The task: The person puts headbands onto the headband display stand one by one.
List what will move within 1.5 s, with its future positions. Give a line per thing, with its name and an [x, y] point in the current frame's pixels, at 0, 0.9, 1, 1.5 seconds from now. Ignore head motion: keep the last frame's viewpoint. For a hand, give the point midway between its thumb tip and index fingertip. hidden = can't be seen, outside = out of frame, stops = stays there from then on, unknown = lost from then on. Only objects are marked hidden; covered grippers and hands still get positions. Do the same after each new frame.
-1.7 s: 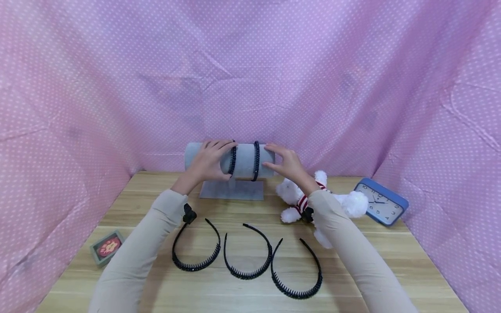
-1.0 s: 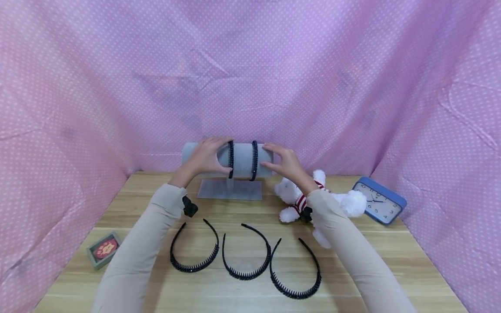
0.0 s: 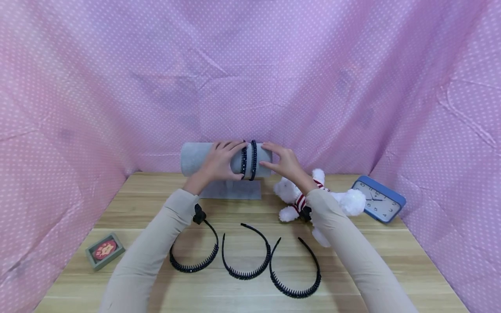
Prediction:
left hand: [243, 159] [241, 160] [239, 163] [215, 203]

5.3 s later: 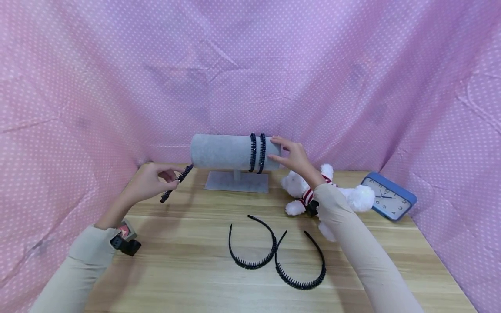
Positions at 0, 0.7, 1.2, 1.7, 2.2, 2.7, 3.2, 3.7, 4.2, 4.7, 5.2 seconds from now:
black toothed headband: [178, 181] [176, 157] [180, 152] [190, 150] [193, 150] [196, 151] [198, 151] [198, 151] [200, 151] [207, 152] [215, 153]
left hand: [175, 178] [171, 156] [175, 146] [185, 143] [191, 141] [193, 141] [193, 140] [197, 142] [199, 144] [206, 146] [215, 147]

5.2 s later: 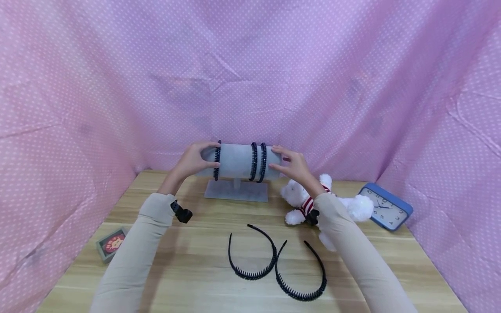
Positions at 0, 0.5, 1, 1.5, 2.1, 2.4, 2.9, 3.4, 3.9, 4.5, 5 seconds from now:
black toothed headband: [217, 161] [227, 161] [233, 161] [237, 161] [239, 161] [242, 160] stops
left hand: [217, 155] [227, 156] [235, 155] [238, 154] [240, 155] [242, 152] [244, 154] [247, 152] [245, 159] [246, 158] [244, 162]

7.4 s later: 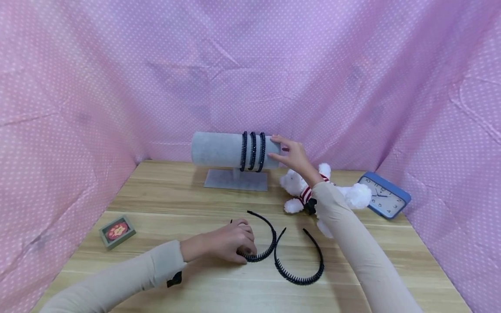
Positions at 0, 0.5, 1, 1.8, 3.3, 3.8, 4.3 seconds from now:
black toothed headband: [252, 258] [256, 252] [254, 239] [245, 206] [171, 163] [166, 148] [173, 147]
left hand: [249, 263] [252, 255] [248, 242] [237, 213] [159, 170] [155, 158] [165, 153]

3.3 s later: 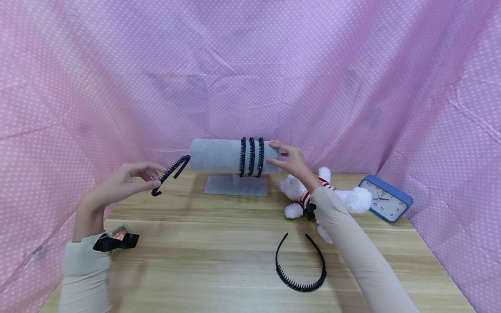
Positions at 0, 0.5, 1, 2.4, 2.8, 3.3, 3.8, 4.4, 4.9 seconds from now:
black toothed headband: [169, 171] [165, 156] [172, 155] [192, 153] stops
left hand: [157, 178] [154, 166] [163, 161] [186, 157] [186, 157] [187, 156] [189, 151] [194, 148] [193, 149]

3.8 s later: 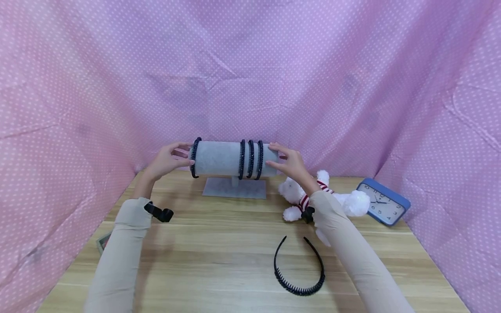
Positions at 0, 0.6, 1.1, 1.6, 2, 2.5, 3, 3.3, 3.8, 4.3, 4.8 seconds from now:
black toothed headband: [193, 156] [194, 156] [194, 156] [202, 157] [214, 158] [226, 159] [230, 159] [233, 159] stops
left hand: [189, 153] [194, 150] [193, 151] [201, 152] [213, 153] [226, 154] [231, 153] [233, 153] [235, 155] stops

